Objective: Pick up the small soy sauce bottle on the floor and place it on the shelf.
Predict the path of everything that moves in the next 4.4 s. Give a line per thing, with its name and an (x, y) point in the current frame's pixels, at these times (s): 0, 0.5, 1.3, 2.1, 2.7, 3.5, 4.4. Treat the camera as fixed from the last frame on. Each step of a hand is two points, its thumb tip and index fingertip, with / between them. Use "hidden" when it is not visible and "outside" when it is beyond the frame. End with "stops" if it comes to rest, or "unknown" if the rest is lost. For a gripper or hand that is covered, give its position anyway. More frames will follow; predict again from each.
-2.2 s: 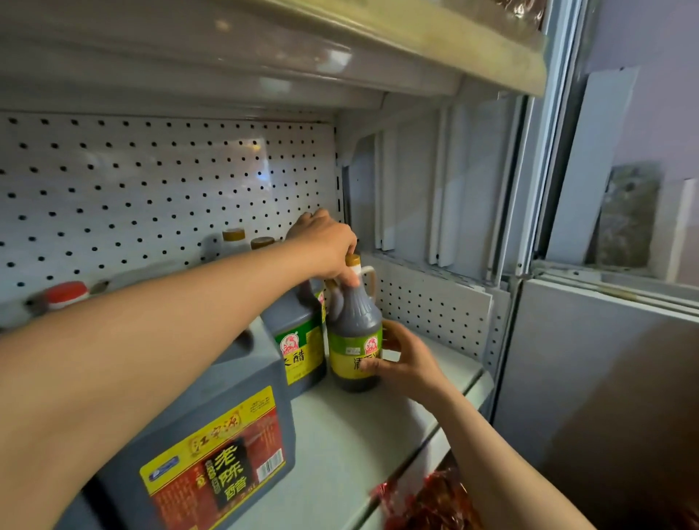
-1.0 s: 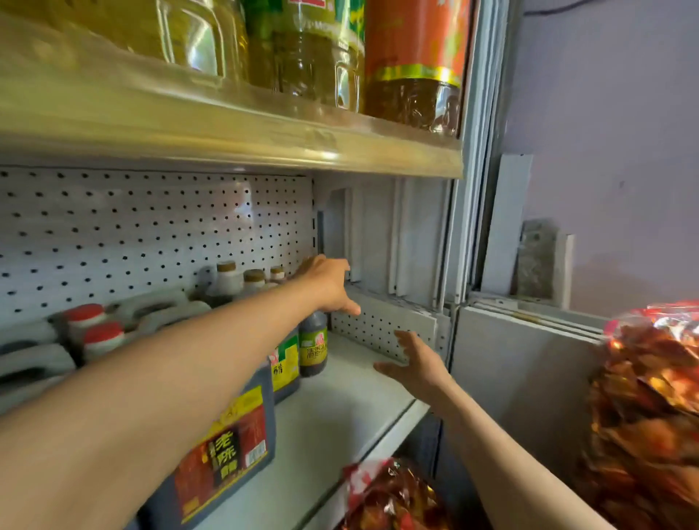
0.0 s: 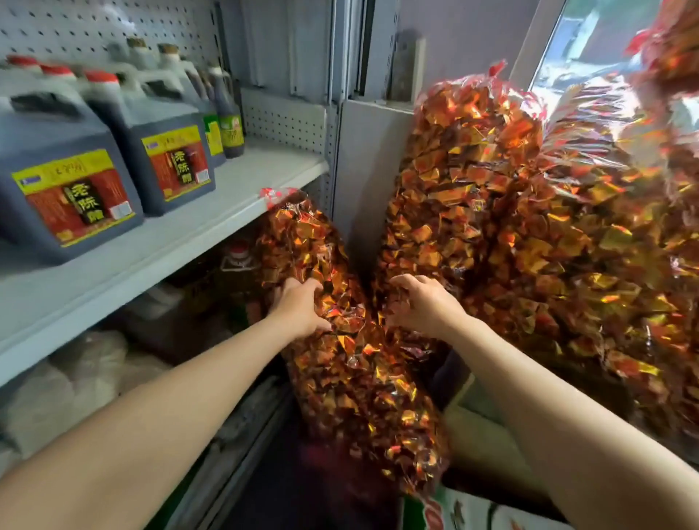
small vinegar bottle with green-yellow label: hidden outside outside outside outside outside (230, 311)
small vinegar bottle with green-yellow label: hidden outside outside outside outside outside (153, 297)
left hand: (332, 324)/(318, 287) (308, 480)/(299, 436) outside outside outside (266, 529)/outside (148, 215)/(173, 218)
right hand: (386, 321)/(393, 279) (357, 477)/(372, 437) outside outside outside outside (244, 233)/(249, 240)

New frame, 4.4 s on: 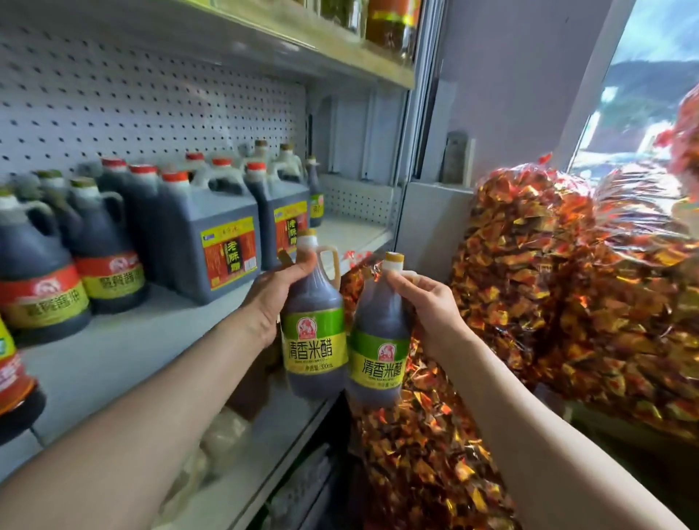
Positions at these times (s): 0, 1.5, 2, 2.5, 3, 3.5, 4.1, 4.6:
small vinegar bottle with green-yellow label: (380, 339) (335, 213) (341, 208) (339, 203) (334, 200) (346, 185) stops
small vinegar bottle with green-yellow label: (313, 326) (323, 221) (331, 216) (339, 212) (338, 213) (348, 210) (365, 204) (363, 203)
left hand: (322, 261)/(321, 266) (318, 201)/(303, 197) (327, 193)/(308, 193) (335, 190)/(315, 191) (332, 194)/(315, 193) (343, 189)/(332, 187) (372, 198)/(335, 195) (369, 197)/(337, 198)
right hand: (387, 277)/(381, 284) (331, 225)/(332, 209) (340, 218)/(343, 207) (340, 213)/(339, 204) (338, 210)/(344, 204) (343, 230)/(341, 212) (362, 224)/(359, 209) (361, 223)/(358, 209)

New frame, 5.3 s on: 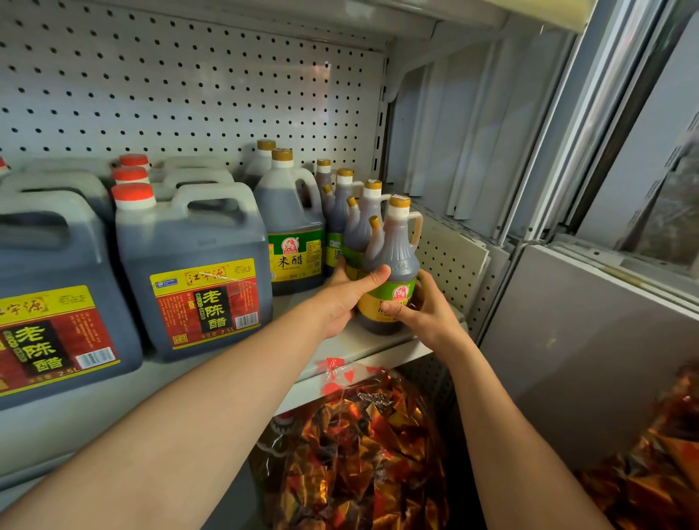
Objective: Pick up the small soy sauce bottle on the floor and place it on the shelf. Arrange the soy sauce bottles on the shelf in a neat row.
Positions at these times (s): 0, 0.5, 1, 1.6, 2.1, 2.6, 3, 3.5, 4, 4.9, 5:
left hand: (390, 270)/(365, 250) (334, 232)/(303, 209) (204, 164)/(195, 171) (206, 186)/(200, 184) (205, 179)/(199, 191) (205, 180)/(197, 182) (206, 182)/(198, 178) outside (1, 242)/outside outside outside
right hand: (381, 305)/(400, 271) (392, 229)/(419, 200) (227, 206)/(246, 183) (235, 199)/(250, 180) (280, 153)/(306, 151) (269, 147)/(289, 166) (270, 145)/(292, 146) (167, 270)/(190, 179) (162, 262)/(185, 179) outside outside

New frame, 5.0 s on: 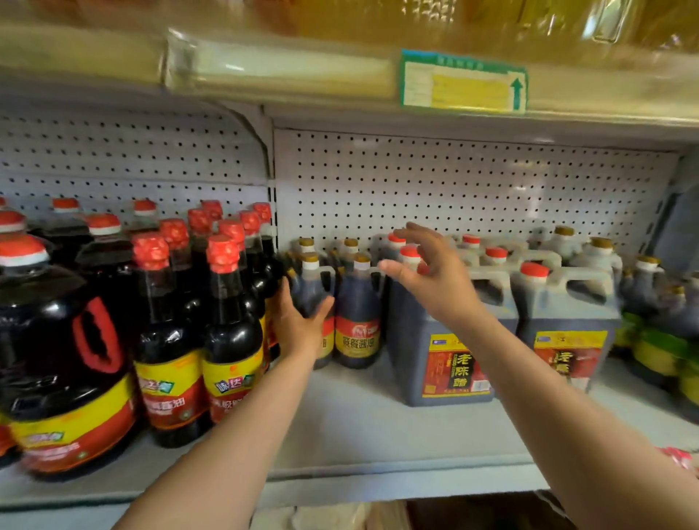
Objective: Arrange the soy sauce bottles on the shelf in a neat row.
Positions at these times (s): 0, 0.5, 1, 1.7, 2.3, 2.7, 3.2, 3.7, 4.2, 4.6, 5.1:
slim red-capped soy sauce bottle: (166, 348) (166, 348) (166, 348) (166, 348) (182, 357) (178, 352) stops
left hand: (329, 297)/(283, 277) (326, 298)/(297, 278) (352, 306)/(301, 288) (154, 327)/(99, 285) (174, 279)/(177, 272) (172, 281)/(179, 274) (177, 282)/(185, 275) (129, 197)/(159, 214) (178, 208)/(192, 233) (185, 210)/(196, 229) (191, 215)/(198, 230)
right hand: (381, 265)/(394, 235) (351, 236)/(368, 222) (356, 241)/(363, 229) (212, 288)/(254, 257) (216, 281)/(231, 271) (213, 276)/(229, 269) (218, 279)/(230, 267) (228, 222)/(250, 231) (220, 237)/(229, 230) (222, 229)/(225, 225) (219, 230)/(235, 227)

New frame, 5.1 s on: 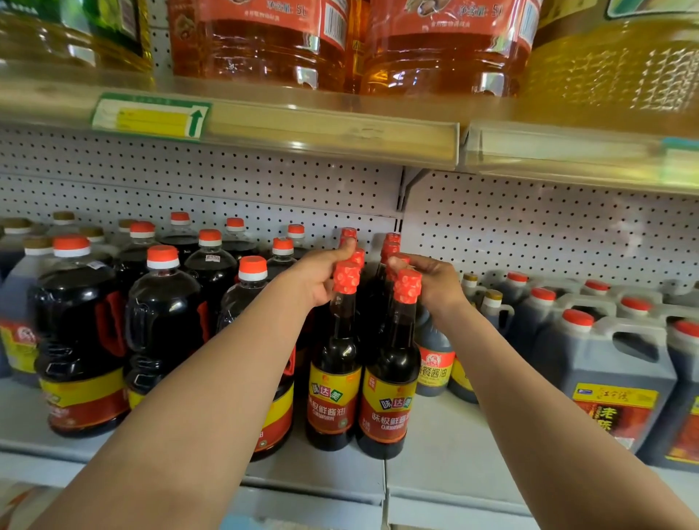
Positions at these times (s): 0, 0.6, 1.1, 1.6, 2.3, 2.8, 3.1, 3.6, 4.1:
large soy sauce bottle with red handle: (249, 317) (249, 317) (249, 317) (249, 317) (249, 317) (249, 317) (245, 361) (254, 359) (237, 362)
large soy sauce bottle with red handle: (166, 333) (166, 333) (166, 333) (166, 333) (166, 333) (166, 333) (158, 349) (165, 347) (154, 348)
left hand: (359, 245)/(359, 257) (319, 246)/(332, 270) (313, 281)/(311, 309) (322, 273)/(321, 305) (296, 271)/(322, 282) (134, 279)/(113, 256) (179, 304)/(138, 250) (192, 309)/(176, 263) (113, 302)/(67, 242)
right hand: (387, 261)/(390, 258) (420, 329)/(416, 305) (380, 376)/(406, 324) (384, 372)/(405, 325) (411, 311)/(450, 291) (231, 310)/(294, 277) (204, 297)/(275, 268) (224, 299)/(280, 277) (181, 315)/(264, 279)

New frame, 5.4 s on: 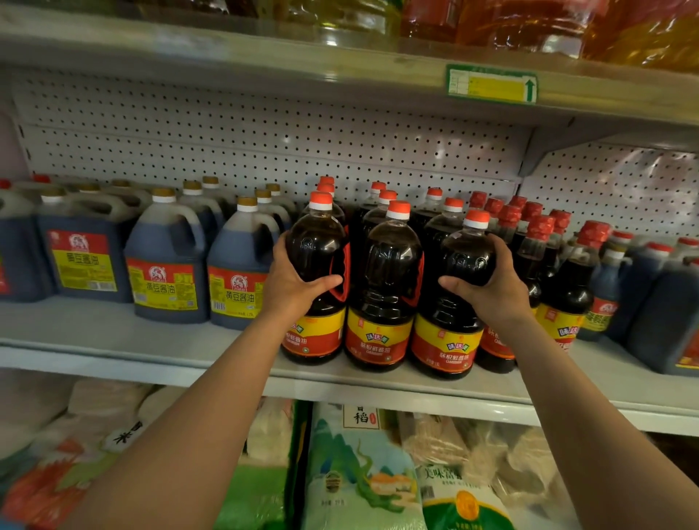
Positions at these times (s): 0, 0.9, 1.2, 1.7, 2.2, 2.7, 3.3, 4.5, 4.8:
left hand: (339, 278)/(291, 233) (403, 337)/(348, 302) (403, 338)/(348, 304) (324, 312)/(283, 287) (332, 319)/(294, 278) (187, 272)/(136, 254) (175, 256)/(137, 233) (66, 384)/(24, 337) (44, 359)/outside
right hand: (443, 279)/(489, 238) (447, 342)/(480, 309) (446, 339)/(477, 310) (377, 304)/(419, 285) (358, 289)/(399, 279) (218, 248)/(264, 224) (217, 247)/(265, 229) (185, 390)/(230, 341) (180, 368)/(223, 321)

